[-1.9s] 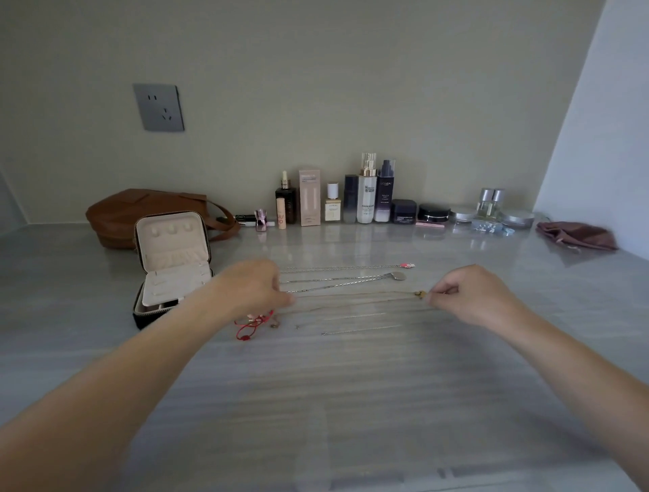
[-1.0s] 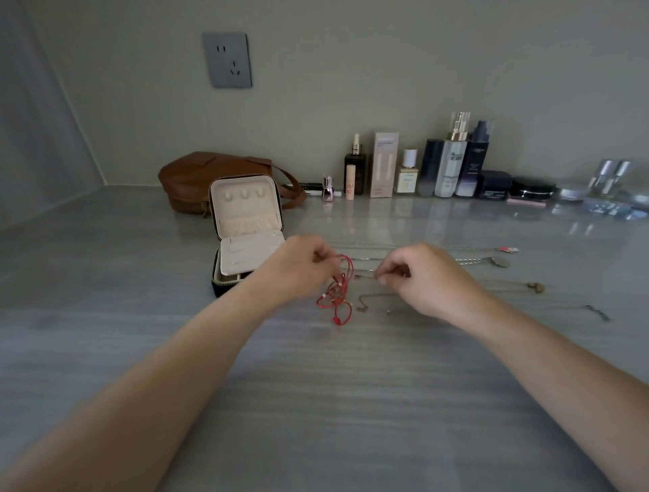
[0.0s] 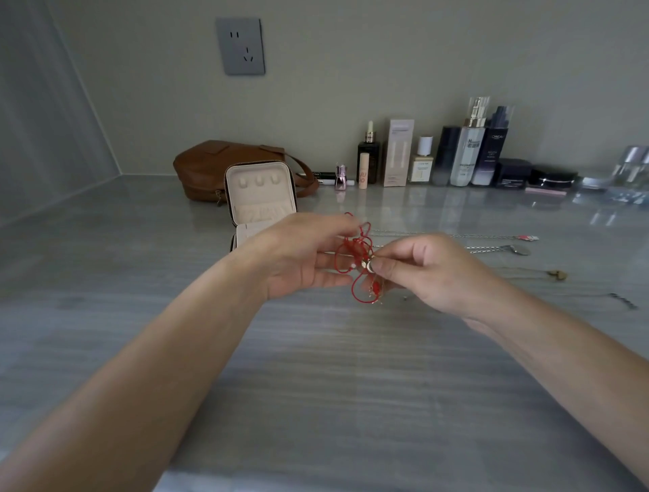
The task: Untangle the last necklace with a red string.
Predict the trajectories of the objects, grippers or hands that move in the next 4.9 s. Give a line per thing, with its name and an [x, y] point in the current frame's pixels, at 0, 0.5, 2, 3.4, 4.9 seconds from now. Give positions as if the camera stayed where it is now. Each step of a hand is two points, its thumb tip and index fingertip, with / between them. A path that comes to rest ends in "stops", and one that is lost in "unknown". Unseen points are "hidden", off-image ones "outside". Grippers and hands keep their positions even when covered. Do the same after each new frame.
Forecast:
red string necklace: [361, 264] [348, 238] [343, 278] [351, 246] [352, 244]
thin gold chain necklace: [371, 276] [376, 280] [372, 311] [396, 232] [357, 281]
left hand: [364, 232]/[369, 237] [351, 236]/[360, 221] [365, 257]/[362, 273] [356, 227]/[350, 255] [369, 207]/[387, 225]
right hand: [363, 263]/[356, 270] [369, 266]/[368, 275] [369, 268]/[372, 267] [411, 230]/[419, 227] [364, 232]/[365, 239]

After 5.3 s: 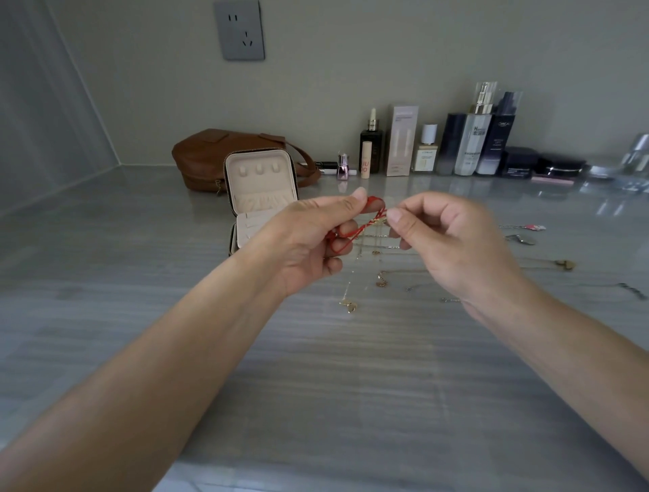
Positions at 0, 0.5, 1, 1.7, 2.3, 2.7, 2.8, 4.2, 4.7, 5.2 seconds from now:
red string necklace: [360, 225] [353, 225] [356, 226] [348, 213] [349, 211] [353, 220] [353, 221] [358, 231] [362, 225] [356, 230]
thin gold chain necklace: [361, 254] [376, 240] [380, 229] [380, 206] [361, 230] [370, 246] [372, 250] [378, 258] [383, 238] [391, 210]
left hand: [372, 193]/[385, 213] [371, 190]/[384, 211] [373, 191]/[386, 211] [359, 179]/[376, 199] [359, 174]/[378, 191] [368, 183]/[387, 204] [372, 186]/[389, 203] [378, 193]/[394, 209] [367, 194]/[371, 215] [361, 203]/[347, 235]
right hand: [384, 210]/[383, 222] [405, 198]/[405, 210] [410, 200]/[420, 201] [412, 204]/[427, 211] [371, 208]/[370, 218] [369, 207]/[370, 221] [374, 206]/[374, 225] [374, 223]/[379, 226] [390, 211]/[388, 213] [416, 194]/[423, 190]

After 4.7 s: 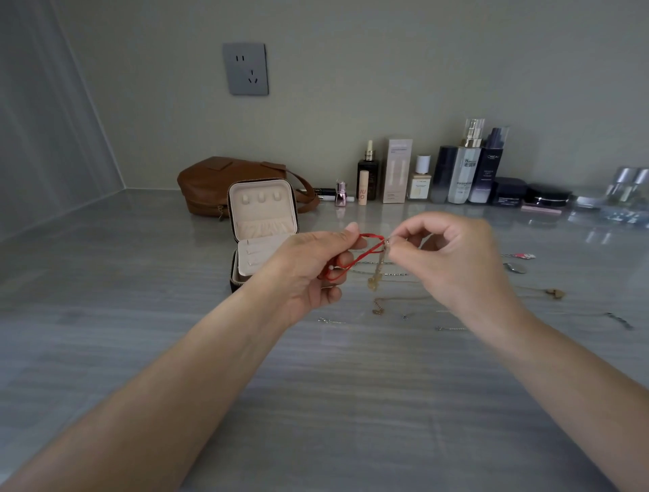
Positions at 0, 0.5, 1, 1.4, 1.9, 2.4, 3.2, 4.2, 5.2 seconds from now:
red string necklace: [359, 256] [353, 260] [358, 274] [360, 290] [374, 332] [336, 319] [334, 296] [431, 325] [365, 280]
thin gold chain necklace: [378, 269] [386, 241] [397, 269] [378, 270] [377, 287] [359, 283] [367, 211] [446, 207] [417, 211]
left hand: [363, 226]/[367, 247] [358, 234]/[344, 265] [372, 246]/[360, 277] [354, 204]/[374, 240] [390, 257]/[386, 271] [348, 222]/[350, 251] [332, 227]/[326, 248] [383, 258]/[392, 248] [325, 244]/[334, 248]
right hand: [385, 244]/[383, 246] [410, 227]/[415, 225] [388, 225]/[400, 226] [363, 227]/[368, 232] [369, 249]/[372, 247] [353, 295]/[354, 289] [405, 195]/[399, 199] [434, 160]/[424, 163] [462, 212]/[436, 177]

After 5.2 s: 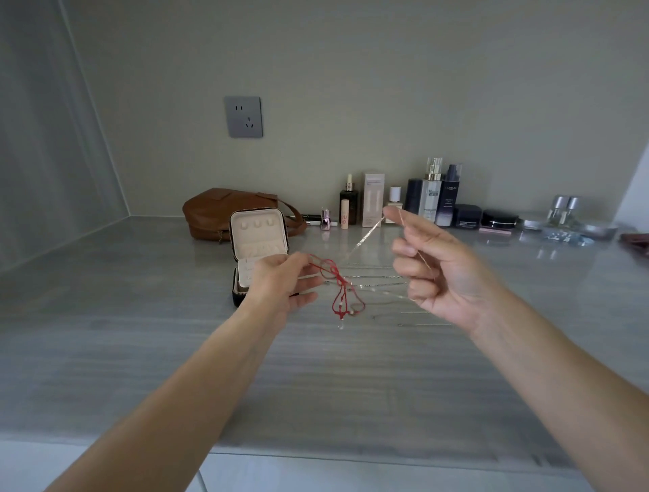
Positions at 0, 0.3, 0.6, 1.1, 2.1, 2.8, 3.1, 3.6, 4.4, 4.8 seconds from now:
red string necklace: [341, 287] [340, 283] [335, 288] [341, 361] [341, 354] [342, 336] [331, 327] [322, 344] [325, 347] [332, 340]
thin gold chain necklace: [370, 233] [413, 245] [403, 253] [377, 355] [353, 331] [349, 357] [352, 351] [388, 359] [350, 361] [394, 353]
left hand: [310, 260]/[316, 262] [282, 257]/[280, 257] [307, 239]/[317, 236] [343, 334]/[339, 320] [351, 314]/[354, 319] [339, 311]/[340, 296] [328, 303]/[325, 286] [310, 326]/[310, 313] [330, 355]/[324, 334] [330, 334]/[340, 329]
right hand: [400, 234]/[382, 210] [420, 253]/[400, 217] [419, 268]/[392, 232] [394, 331]/[393, 341] [343, 338]/[355, 340] [345, 376]/[362, 352] [352, 358]/[358, 360] [393, 327]/[393, 343] [325, 328]/[333, 343] [352, 298]/[351, 314]

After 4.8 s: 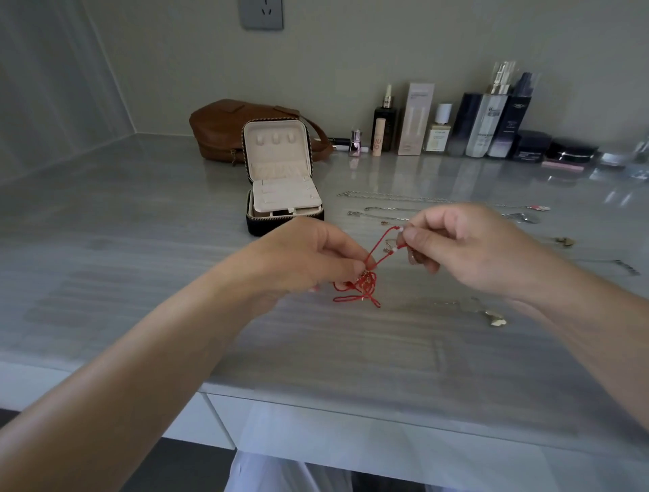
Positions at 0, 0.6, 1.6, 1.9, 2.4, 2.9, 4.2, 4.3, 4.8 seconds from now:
red string necklace: [366, 278] [376, 289] [390, 285] [392, 286] [380, 287] [383, 256] [347, 248] [346, 242] [333, 251]
thin gold chain necklace: [446, 299] [379, 272] [432, 295] [431, 298] [380, 273] [400, 238] [418, 275] [417, 276] [390, 291]
left hand: [364, 271]/[378, 266] [379, 260]/[376, 235] [382, 278]/[388, 275] [381, 279]/[386, 276] [373, 259]/[380, 279] [369, 234]/[379, 245] [340, 231]/[353, 244] [338, 231]/[344, 235] [353, 231]/[347, 225]
right hand: [395, 229]/[394, 248] [359, 284]/[383, 280] [390, 233]/[398, 245] [387, 258]/[385, 262] [386, 256]/[390, 264] [400, 231]/[398, 236] [398, 210]/[397, 200] [398, 214]/[386, 203] [410, 207]/[400, 196]

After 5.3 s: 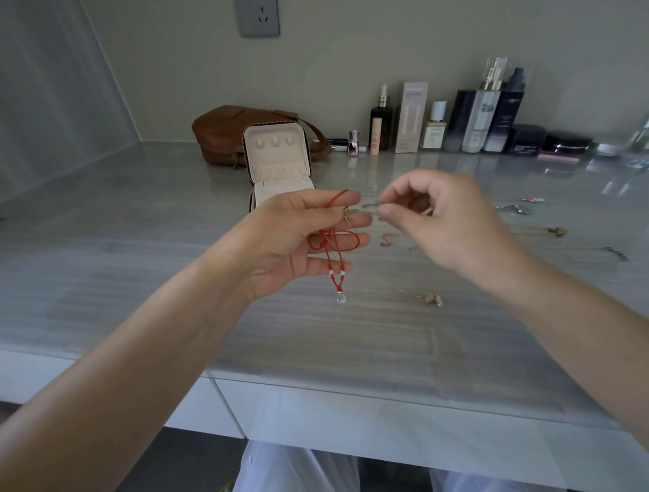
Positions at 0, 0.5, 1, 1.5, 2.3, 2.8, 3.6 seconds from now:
red string necklace: [334, 241] [337, 249] [329, 245] [322, 218] [288, 273] [289, 270] [289, 266]
thin gold chain necklace: [375, 243] [362, 234] [370, 258] [375, 267] [398, 270] [383, 183] [351, 252]
left hand: [349, 211]/[366, 198] [356, 226]/[382, 199] [353, 224]/[371, 182] [350, 196]/[346, 153] [307, 249]/[288, 258] [385, 225]/[392, 242] [446, 274]/[443, 274]
right hand: [372, 207]/[375, 208] [354, 224]/[354, 222] [360, 207]/[366, 223] [370, 214]/[375, 229] [403, 201]/[408, 220] [413, 136]/[415, 147] [361, 211]/[366, 220]

